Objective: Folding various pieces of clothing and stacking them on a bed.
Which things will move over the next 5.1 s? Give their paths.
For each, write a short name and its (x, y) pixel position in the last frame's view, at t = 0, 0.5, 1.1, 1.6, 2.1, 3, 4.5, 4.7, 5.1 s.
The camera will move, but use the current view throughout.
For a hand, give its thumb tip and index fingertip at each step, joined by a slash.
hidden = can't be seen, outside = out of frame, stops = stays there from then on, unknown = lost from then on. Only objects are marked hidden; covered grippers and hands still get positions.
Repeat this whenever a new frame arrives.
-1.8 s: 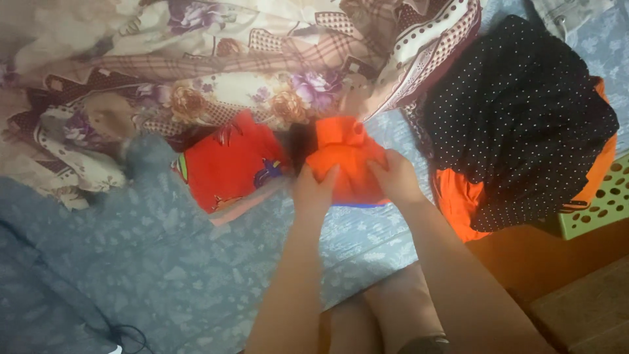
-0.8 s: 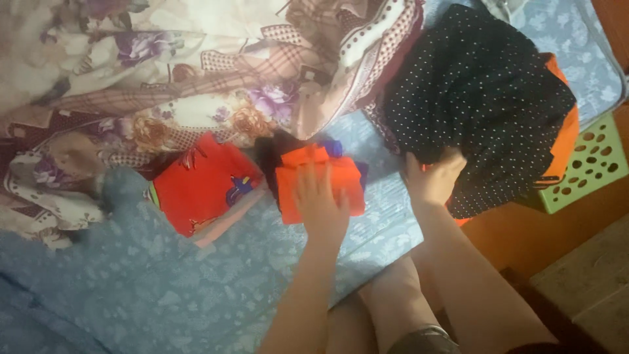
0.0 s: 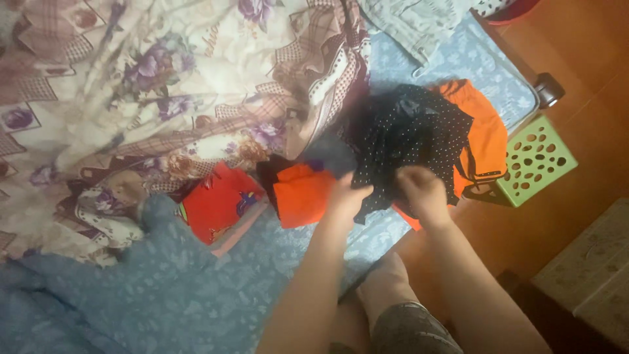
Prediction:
black polka-dot garment: (408, 148) (395, 175) (390, 173) (411, 193) (412, 216) (441, 182) (365, 201) (362, 218) (372, 221)
left hand: (372, 189)/(369, 174) (372, 240)/(385, 236) (365, 232)/(361, 218) (372, 207)/(354, 201) (359, 203)/(348, 191) (290, 210)/(319, 204) (361, 215)/(359, 193) (330, 223)/(308, 181) (352, 223)/(342, 181)
right hand: (397, 179)/(395, 177) (393, 156)/(444, 148) (420, 187)/(414, 171) (397, 242)/(396, 231) (464, 281)/(456, 264) (580, 165)/(565, 144) (376, 233)/(377, 197) (397, 227)/(382, 204) (423, 213)/(399, 190)

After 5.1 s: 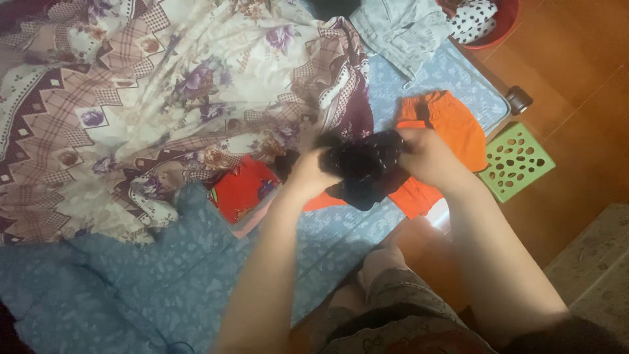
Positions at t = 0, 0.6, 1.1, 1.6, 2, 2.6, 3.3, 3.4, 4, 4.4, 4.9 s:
black polka-dot garment: (362, 167) (358, 144) (314, 159) (317, 176) (290, 130) (303, 162) stops
plain red-orange shorts: (415, 194) (415, 194) (415, 194) (415, 194) (415, 194) (415, 194) (387, 137) (391, 142) (399, 160) (429, 182) (461, 319)
left hand: (349, 175)/(343, 147) (366, 171)/(342, 142) (307, 159)/(313, 140) (301, 189)/(299, 184) (281, 165)/(276, 153) (307, 193)/(294, 188) (318, 188)/(317, 172) (323, 186)/(321, 168) (381, 192)/(375, 159) (398, 199)/(400, 175) (374, 182)/(368, 163)
right hand: (395, 161)/(379, 145) (375, 154)/(369, 137) (350, 183)/(344, 159) (347, 170)/(344, 160) (327, 154)/(325, 145) (338, 188)/(341, 191) (379, 163)/(391, 139) (388, 164)/(393, 148) (422, 180)/(416, 168) (437, 184)/(436, 175) (381, 230)/(398, 147)

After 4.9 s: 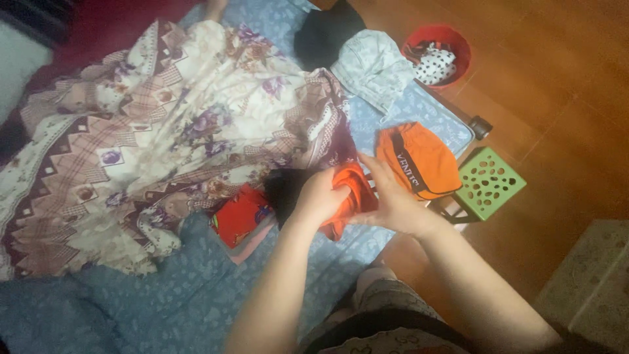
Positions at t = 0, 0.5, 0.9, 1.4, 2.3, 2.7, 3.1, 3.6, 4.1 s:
plain red-orange shorts: (349, 197) (338, 206) (335, 177) (328, 192) (313, 211) (321, 198) (303, 209) (280, 177) (300, 204)
left hand: (347, 187)/(343, 174) (313, 210)/(310, 202) (310, 188)/(300, 193) (310, 187)/(317, 178) (290, 196)/(299, 188) (309, 235)/(300, 202) (271, 210)/(267, 202) (268, 213)/(265, 202) (279, 213)/(274, 203)
right hand: (353, 222)/(360, 155) (360, 188)/(347, 174) (357, 161)/(366, 154) (338, 196)/(331, 155) (343, 203)/(336, 196) (339, 198)/(352, 166) (331, 197)/(330, 184) (318, 187)/(311, 174) (322, 196)/(323, 185)

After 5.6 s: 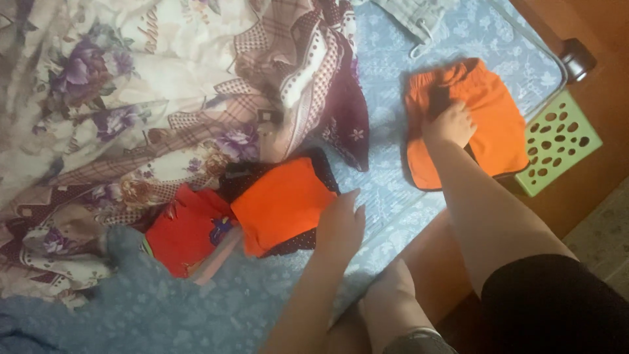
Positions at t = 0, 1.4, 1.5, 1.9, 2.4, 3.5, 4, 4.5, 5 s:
orange shorts with black lettered stripe: (467, 123) outside outside outside hidden (450, 347) (401, 295) (439, 280) (431, 119)
left hand: (362, 207)/(356, 191) outside outside outside unknown
right hand: (424, 121)/(456, 106) outside outside unknown

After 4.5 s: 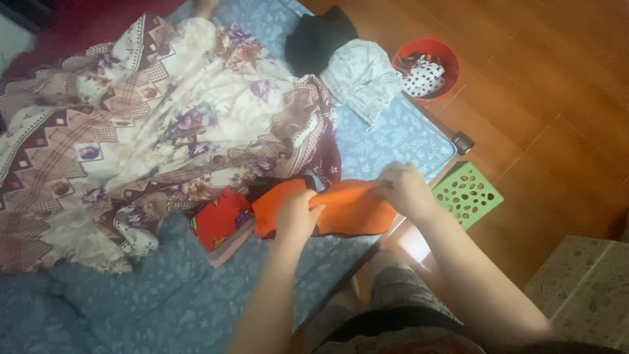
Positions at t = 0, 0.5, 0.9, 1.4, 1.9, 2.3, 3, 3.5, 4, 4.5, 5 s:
orange shorts with black lettered stripe: (352, 206) (369, 137) (366, 103) (367, 162) (370, 177) stops
light blue denim shorts: (362, 78) (362, 78) (362, 78) (362, 78) (362, 78) (360, 76) (417, 79) (418, 93) (390, 128) (405, 124) (397, 108)
left hand: (323, 207)/(314, 194) (337, 159)/(337, 149) (342, 143)/(342, 134) (356, 190)/(354, 173) (363, 147)/(360, 144) (364, 142)/(362, 141) (397, 106)/(376, 82) (389, 94)/(384, 74) (392, 80)/(395, 54) (355, 121)/(348, 106) (384, 84)/(388, 54)
right hand: (378, 190)/(382, 183) (393, 136)/(389, 133) (390, 121)/(386, 115) (389, 190)/(385, 179) (374, 127)/(380, 128) (377, 111)/(375, 114) (426, 61)/(420, 65) (458, 61)/(457, 75) (403, 97)/(405, 36) (460, 57)/(445, 40) (411, 116)/(417, 53)

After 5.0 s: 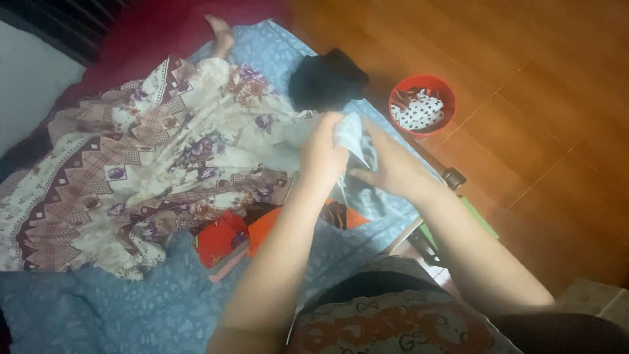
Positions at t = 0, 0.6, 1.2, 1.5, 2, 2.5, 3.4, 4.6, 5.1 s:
light blue denim shorts: (354, 162) (346, 184) (365, 167) (362, 167) (370, 160) (374, 153) (349, 145) (353, 179) (327, 116)
left hand: (338, 143)/(340, 119) (307, 146)/(311, 130) (322, 153)/(316, 141) (309, 142)/(304, 122) (319, 155)/(315, 146) (299, 144)/(295, 125) (257, 144)/(256, 119) (289, 158)/(279, 158) (352, 143)/(346, 134)
right hand: (356, 175)/(360, 122) (352, 159)/(360, 123) (402, 145)/(390, 124) (378, 158)/(392, 128) (413, 133)/(419, 108) (447, 127)/(440, 100) (453, 116)/(438, 108) (394, 132)/(398, 137) (347, 140)/(354, 123)

